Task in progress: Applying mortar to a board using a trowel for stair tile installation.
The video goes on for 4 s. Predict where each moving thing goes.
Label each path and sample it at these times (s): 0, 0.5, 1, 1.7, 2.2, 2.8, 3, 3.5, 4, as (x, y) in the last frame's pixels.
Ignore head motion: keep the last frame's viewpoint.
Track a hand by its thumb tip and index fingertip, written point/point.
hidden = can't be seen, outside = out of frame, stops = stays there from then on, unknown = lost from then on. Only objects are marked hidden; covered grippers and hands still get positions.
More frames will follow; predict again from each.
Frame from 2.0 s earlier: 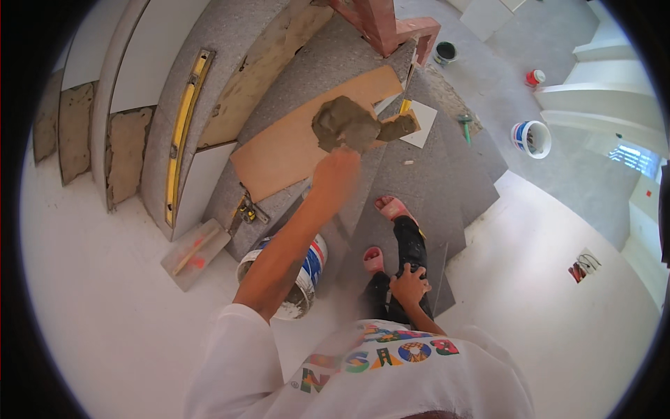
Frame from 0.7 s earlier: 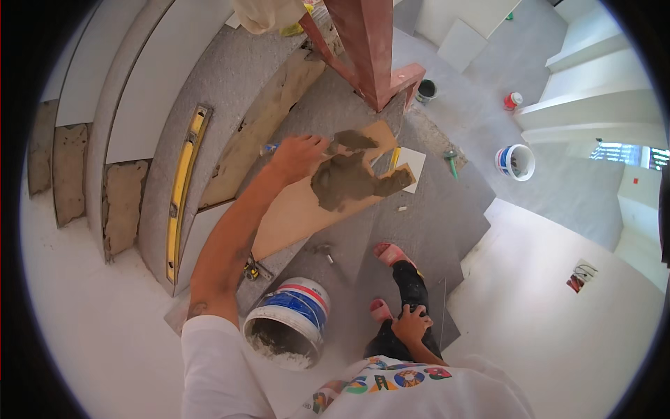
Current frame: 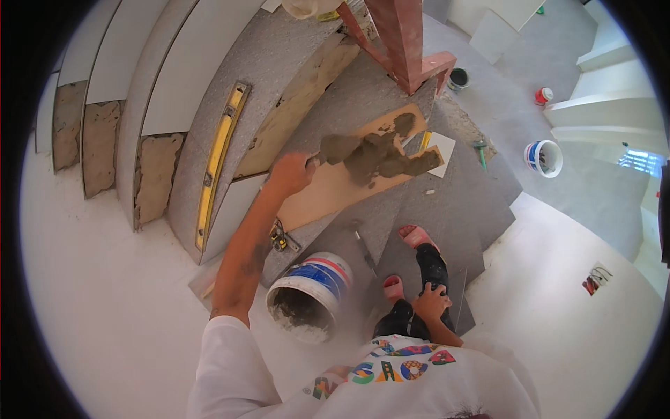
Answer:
blue-handled pointing trowel: (327, 153) (356, 160) (340, 167) (377, 142) (391, 137) (391, 125) (389, 124) (375, 127) (375, 124)
left hand: (314, 162)/(308, 161) (359, 171)/(347, 176) (327, 165)/(328, 179) (372, 140)/(366, 153) (386, 140)/(383, 155) (384, 125)/(371, 130) (383, 127)/(373, 127) (369, 140)/(367, 128) (364, 132)/(365, 122)

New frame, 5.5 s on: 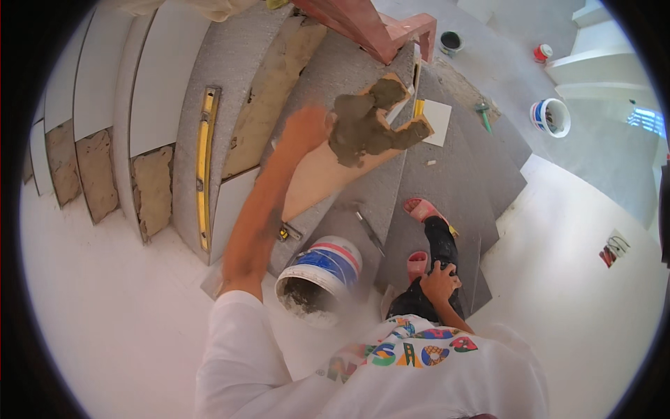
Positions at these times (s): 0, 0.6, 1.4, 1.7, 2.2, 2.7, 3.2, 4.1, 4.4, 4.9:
blue-handled pointing trowel: (338, 111) (350, 126) (334, 163) (336, 159) (303, 152) (331, 179) (325, 180) (318, 305) (319, 274) (335, 281)
left hand: (334, 116)/(324, 119) (362, 144)/(354, 145) (343, 179)/(334, 173) (333, 177)/(329, 167) (288, 152)/(285, 165) (318, 189)/(319, 192) (320, 195)/(317, 193) (327, 316)/(320, 309) (327, 280)/(317, 276) (348, 286)/(349, 284)
right hand: (424, 276)/(440, 262) (416, 275)/(429, 260) (424, 275)/(437, 263) (429, 273)/(441, 260) (430, 272)/(441, 258) (432, 271)/(442, 256) (429, 274)/(438, 261) (431, 282)/(439, 268) (440, 298)/(448, 285) (431, 302)/(440, 289)

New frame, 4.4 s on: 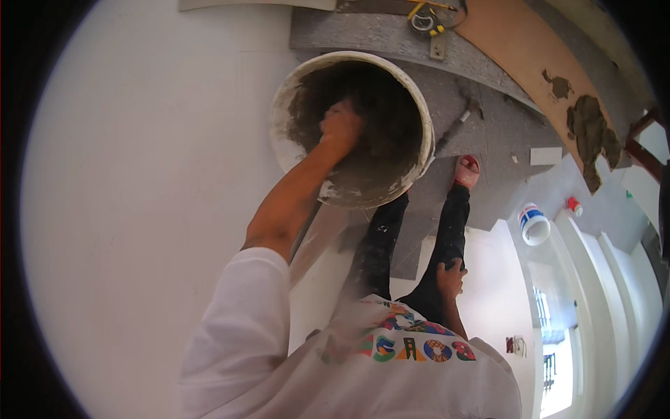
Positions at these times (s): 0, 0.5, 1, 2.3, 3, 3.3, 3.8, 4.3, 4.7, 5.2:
blue-handled pointing trowel: (348, 103) (369, 134) (352, 117) (371, 148) (557, 77) (547, 93) (567, 103) (576, 126) (567, 147) (578, 167)
long notched tan tile board: (555, 79) (555, 79) (555, 79) (555, 79) (555, 79) (547, 93) (551, 112) (561, 122) (558, 120) (554, 115)
left hand: (348, 119)/(340, 101) (380, 158)/(379, 155) (356, 143)/(358, 120) (345, 180)/(352, 169) (535, 95)/(538, 81) (532, 106)/(538, 87) (558, 112)/(554, 90) (575, 125)/(560, 117) (560, 147)/(557, 164) (575, 168)/(567, 177)
right hand: (441, 265)/(454, 260) (433, 262)/(449, 258) (430, 260)/(446, 252) (457, 244)/(473, 241) (512, 140)/(515, 129) (543, 127)/(540, 114) (560, 160)/(545, 142) (563, 166)/(547, 146) (557, 162)/(539, 146) (559, 168)/(538, 148)

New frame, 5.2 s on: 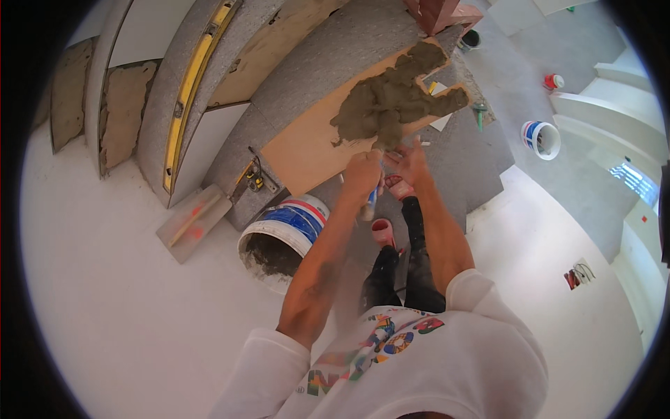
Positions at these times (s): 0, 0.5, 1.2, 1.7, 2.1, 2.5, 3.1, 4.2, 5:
blue-handled pointing trowel: (382, 145) (341, 151) (359, 138) (315, 140) (312, 135) (311, 156) (292, 170) (357, 141) (356, 108)
long notched tan tile board: (363, 116) (359, 118) (357, 121) (353, 121) (354, 121) (355, 123) (346, 124) (358, 116) (357, 112)
left hand: (377, 152)/(381, 164) (338, 171)/(329, 167) (366, 166)/(360, 158) (314, 162)/(307, 157) (305, 143)/(297, 149) (312, 167)/(304, 171) (291, 187)/(292, 190) (349, 147)/(351, 162) (357, 116)/(342, 126)
right hand: (416, 135)/(390, 143) (419, 131)/(390, 140) (421, 128)/(397, 136) (417, 127)/(393, 141) (417, 128)/(395, 140) (420, 128)/(399, 141) (416, 127)/(394, 140) (419, 127)/(403, 130) (424, 130)/(403, 134)

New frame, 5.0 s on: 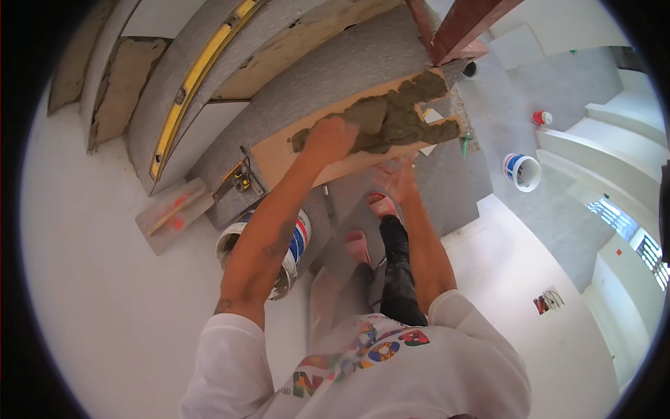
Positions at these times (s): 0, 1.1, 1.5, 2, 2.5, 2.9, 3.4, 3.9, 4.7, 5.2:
blue-handled pointing trowel: (358, 124) (318, 185) (325, 194) (265, 283) (277, 251) (281, 252) (285, 259) (246, 262) (318, 171) (306, 182)
long notched tan tile board: (356, 127) (354, 137) (350, 134) (359, 125) (352, 124) (350, 126) (352, 126) (363, 128) (370, 143) (375, 143)
left hand: (359, 132)/(342, 139) (313, 191)/(309, 195) (335, 215)/(332, 213) (277, 298)/(268, 293) (285, 259)/(285, 258) (284, 258)/(285, 257) (286, 267)/(288, 273) (256, 287)/(260, 288) (309, 198)/(304, 181) (290, 213)/(287, 195)
right hand: (416, 152)/(394, 154) (412, 146)/(393, 151) (409, 139)/(392, 148) (424, 128)/(402, 134) (416, 125)/(399, 130) (415, 129)/(395, 133) (419, 133)/(401, 143) (411, 154)/(397, 145) (407, 159)/(395, 155) (408, 157)/(396, 155)

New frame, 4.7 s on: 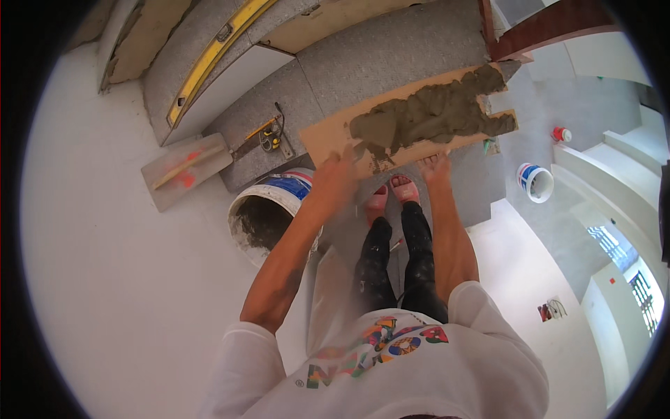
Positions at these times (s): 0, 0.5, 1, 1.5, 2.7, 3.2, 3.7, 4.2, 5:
blue-handled pointing trowel: (366, 137) (346, 149) (314, 160) (337, 160) (364, 155) (314, 158) (316, 164) (340, 183) (274, 243)
left hand: (353, 165)/(348, 145) (323, 180)/(322, 160) (316, 192)/(309, 186) (350, 183)/(340, 176) (377, 169)/(372, 175) (326, 182)/(325, 179) (316, 176)/(319, 188) (338, 195)/(344, 211) (276, 258)/(273, 259)
right hand: (447, 144)/(434, 139) (446, 143)/(433, 139) (449, 143)/(433, 142) (443, 143)/(431, 141) (447, 140)/(432, 138) (439, 141)/(430, 138) (441, 140)/(429, 137) (451, 144)/(436, 141) (457, 125)/(435, 127)

